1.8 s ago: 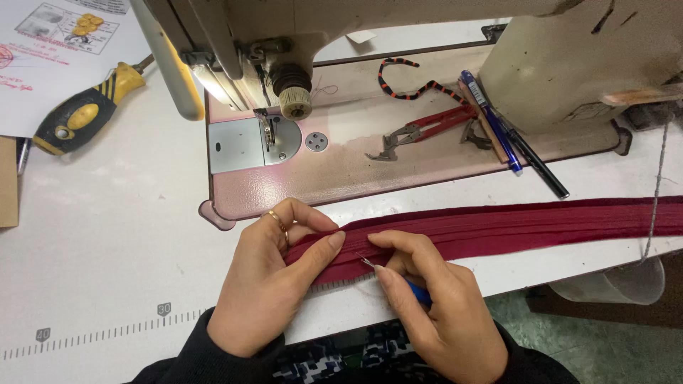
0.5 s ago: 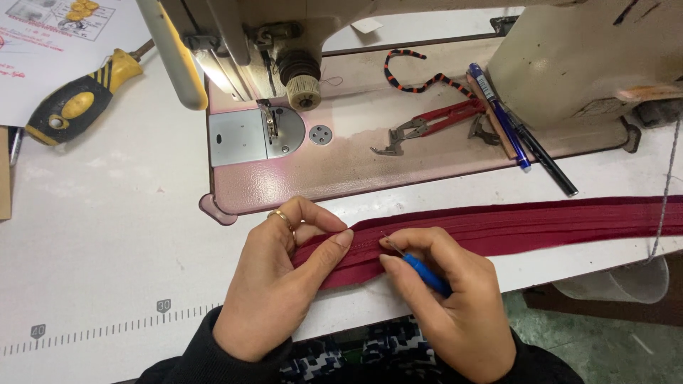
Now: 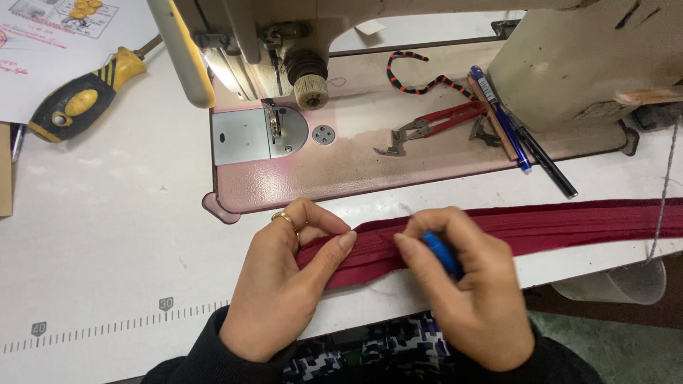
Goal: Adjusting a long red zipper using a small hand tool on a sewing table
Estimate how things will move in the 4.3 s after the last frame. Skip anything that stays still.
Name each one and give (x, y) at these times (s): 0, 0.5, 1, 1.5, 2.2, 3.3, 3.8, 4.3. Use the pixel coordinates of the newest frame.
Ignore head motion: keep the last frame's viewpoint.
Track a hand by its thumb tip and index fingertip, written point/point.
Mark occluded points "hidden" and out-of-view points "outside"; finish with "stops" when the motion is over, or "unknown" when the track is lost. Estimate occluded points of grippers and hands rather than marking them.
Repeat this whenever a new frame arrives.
blue seam ripper: (435, 247) (433, 276) (425, 287) (435, 284) (429, 283) (448, 288) (444, 285) (442, 286)
right hand: (401, 242)/(409, 248) (410, 263)/(399, 244) (394, 272)/(388, 249) (403, 258)/(398, 244) (395, 263)/(394, 242) (416, 265)/(407, 234) (410, 262)/(404, 232) (409, 265)/(403, 234)

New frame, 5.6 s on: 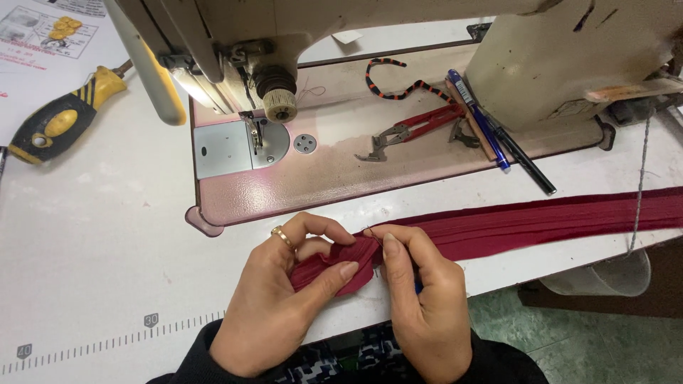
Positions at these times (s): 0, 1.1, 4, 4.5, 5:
long red zipper strip: (470, 233) (483, 218) hidden hidden (457, 213)
blue seam ripper: (416, 279) (435, 240) outside outside outside
left hand: (356, 266)/(348, 246) (348, 252)/(348, 234) unknown
right hand: (390, 244)/(370, 237) (407, 227)/(410, 235) outside outside outside

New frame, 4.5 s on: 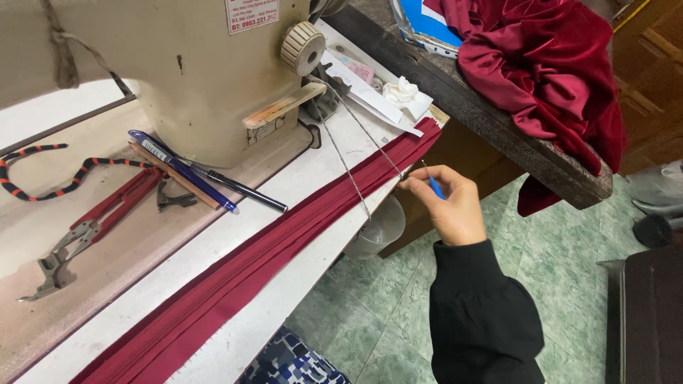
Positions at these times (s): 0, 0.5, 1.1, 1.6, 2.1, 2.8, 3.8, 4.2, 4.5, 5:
long red zipper strip: hidden (241, 270) (238, 297) (197, 318) (204, 318) (199, 325) (191, 315) (207, 311) (202, 300) (193, 311)
blue seam ripper: (434, 186) (425, 199) (171, 369) (144, 382) outside outside outside outside (178, 354) outside
right hand: (409, 179)/(411, 179) (396, 190)/(397, 192) outside/(120, 360) outside/(91, 381) outside outside outside outside (139, 373)/(133, 368) outside

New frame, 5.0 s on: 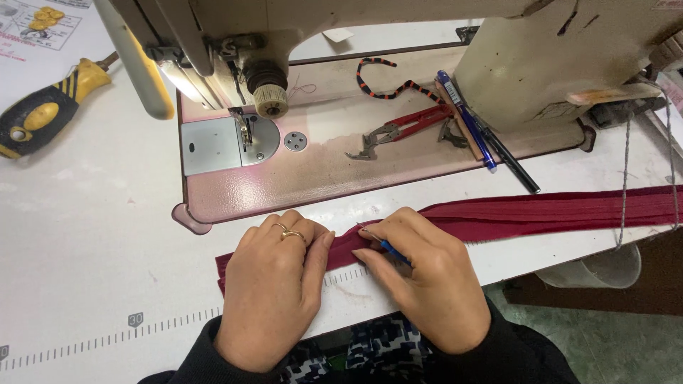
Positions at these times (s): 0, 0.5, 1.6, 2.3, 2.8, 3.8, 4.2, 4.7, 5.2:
long red zipper strip: (464, 220) (467, 225) (437, 242) (467, 228) (467, 235) (465, 229) (477, 222) (446, 237) (425, 239)
blue seam ripper: (392, 251) (395, 248) (480, 236) (460, 279) (441, 282) (424, 259) (444, 248) (525, 225) (460, 238)
left hand: (329, 236)/(322, 245) (328, 235)/(320, 245) (352, 245)/(334, 249) (367, 231)/(365, 230) (372, 234)/(372, 221) (374, 236)/(370, 225) (372, 236)/(367, 229) (340, 235)/(345, 225) (361, 252)/(366, 249)
right hand: (358, 251)/(364, 235) (367, 242)/(371, 247) (451, 230)/(452, 235) (426, 257)/(406, 238) (409, 270)/(399, 237) (389, 254)/(390, 244) (410, 238)/(414, 246) (496, 220)/(499, 222) (443, 234)/(428, 231)

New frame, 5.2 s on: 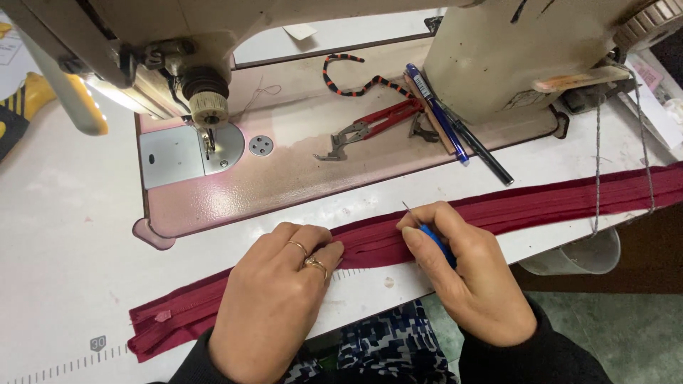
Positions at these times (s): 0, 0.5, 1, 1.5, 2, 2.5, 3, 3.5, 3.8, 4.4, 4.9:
long red zipper strip: (395, 239) (414, 220) (417, 219) (424, 217) (433, 219) (417, 229) stops
blue seam ripper: (430, 236) (398, 254) (399, 253) (404, 253) (388, 230) (402, 270) (397, 270) (397, 271) (397, 271) (405, 244) (372, 260)
left hand: (331, 257)/(336, 252) (332, 248)/(333, 253) (328, 257)/(327, 262) (328, 251)/(324, 250) (337, 239)/(336, 244) (332, 234)/(334, 245) (332, 236)/(334, 246) (327, 233)/(333, 245) (326, 231)/(335, 247) (328, 235)/(331, 248) (325, 234)/(320, 243)
right hand: (412, 233)/(400, 230) (370, 263)/(370, 243) (371, 259)/(369, 239) (373, 250)/(370, 234) (391, 238)/(372, 220) (370, 262)/(353, 235) (365, 264)/(348, 235) (363, 260)/(346, 234) (362, 258)/(343, 233) (368, 242)/(370, 238) (355, 254)/(354, 250)

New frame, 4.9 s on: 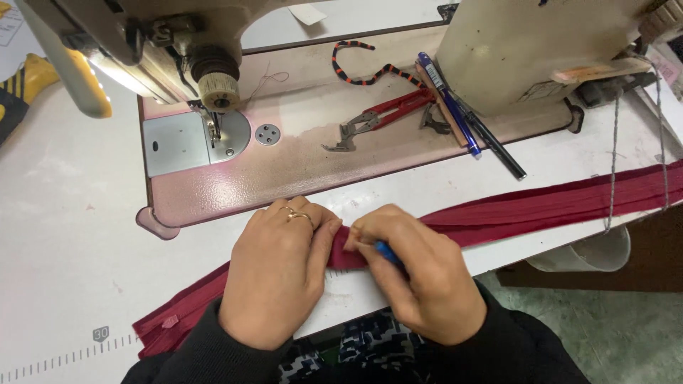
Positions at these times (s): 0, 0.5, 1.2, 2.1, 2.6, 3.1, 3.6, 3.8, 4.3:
long red zipper strip: (427, 224) (415, 226) (424, 223) (410, 220) (414, 221) (416, 222) (412, 218) stops
blue seam ripper: (384, 251) (506, 219) (403, 229) (433, 229) (459, 236) (513, 210) (434, 230) (427, 227) (448, 242)
right hand: (367, 244)/(366, 240) (470, 221)/(471, 219) (362, 230)/(365, 222) (408, 226)/(398, 209) (426, 240)/(429, 228) (468, 203)/(474, 202) (403, 235)/(408, 218) (404, 225)/(410, 217) (424, 244)/(433, 240)

